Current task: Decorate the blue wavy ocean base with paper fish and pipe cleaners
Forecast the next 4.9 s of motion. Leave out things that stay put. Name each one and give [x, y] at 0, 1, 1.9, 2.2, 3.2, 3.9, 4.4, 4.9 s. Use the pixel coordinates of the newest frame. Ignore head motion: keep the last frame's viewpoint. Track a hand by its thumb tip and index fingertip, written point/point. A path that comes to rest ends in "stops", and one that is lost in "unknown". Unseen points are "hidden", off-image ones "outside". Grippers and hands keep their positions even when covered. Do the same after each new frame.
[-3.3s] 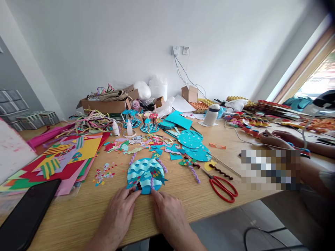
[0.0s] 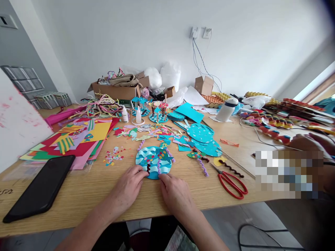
left hand: [140, 178]/[150, 176] [139, 180]/[149, 176] [139, 182]/[150, 176] [141, 181]/[150, 176] [142, 183]/[150, 177] [143, 183]/[150, 179] [143, 186]/[150, 180] [142, 189]/[150, 178]
right hand: [163, 181]/[160, 183] [163, 182]/[161, 185] [162, 181]/[160, 184] [162, 180]/[160, 183] [163, 180]/[159, 183] [151, 179]/[146, 180] stops

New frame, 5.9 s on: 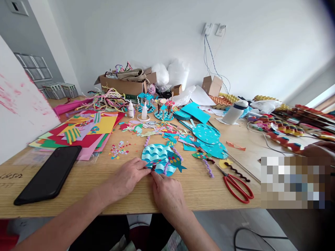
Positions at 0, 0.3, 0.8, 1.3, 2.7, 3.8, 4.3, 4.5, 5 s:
left hand: [146, 174]/[152, 173] [148, 173]/[152, 174] [147, 171]/[154, 173] [143, 169]/[151, 170] [146, 181]/[156, 178] [142, 182]/[154, 178] [141, 183]/[155, 178] [141, 182]/[155, 178] [140, 185]/[156, 181]
right hand: [156, 181]/[151, 177] [156, 181]/[151, 178] [156, 182]/[151, 177] [156, 183]/[151, 176] [162, 187]/[156, 186] [158, 178]/[153, 177] [159, 182]/[152, 176] [158, 181]/[151, 176] [158, 179]/[154, 180]

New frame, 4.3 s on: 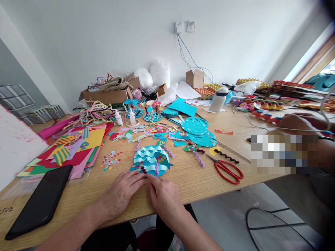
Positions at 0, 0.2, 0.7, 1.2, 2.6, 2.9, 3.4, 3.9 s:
left hand: [136, 188]/[148, 180] [135, 187]/[148, 180] [134, 190]/[149, 183] [130, 190]/[146, 182] [146, 194]/[160, 185] [147, 192]/[162, 182] stops
right hand: [151, 183]/[145, 179] [150, 182]/[144, 179] [150, 181]/[147, 183] [151, 184]/[146, 180] [167, 178]/[161, 180] [166, 178]/[160, 179] [163, 177]/[158, 177] [163, 177]/[159, 176]

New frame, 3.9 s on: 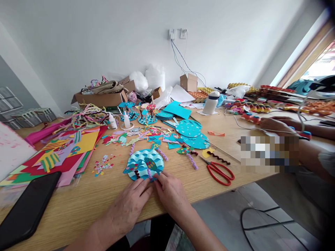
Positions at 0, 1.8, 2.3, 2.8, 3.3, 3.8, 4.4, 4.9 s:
green paper fish on a purple pipe cleaner: [188, 155] [188, 155] [185, 152] [188, 133] [147, 122] [136, 121] [141, 131] [144, 129]
right hand: [157, 181]/[152, 180] [197, 164]/[196, 168] [193, 159]/[193, 163] [188, 140]/[190, 145] [145, 129]/[150, 131] [134, 129]/[138, 130] [138, 140]/[135, 139] [142, 139]/[142, 142]

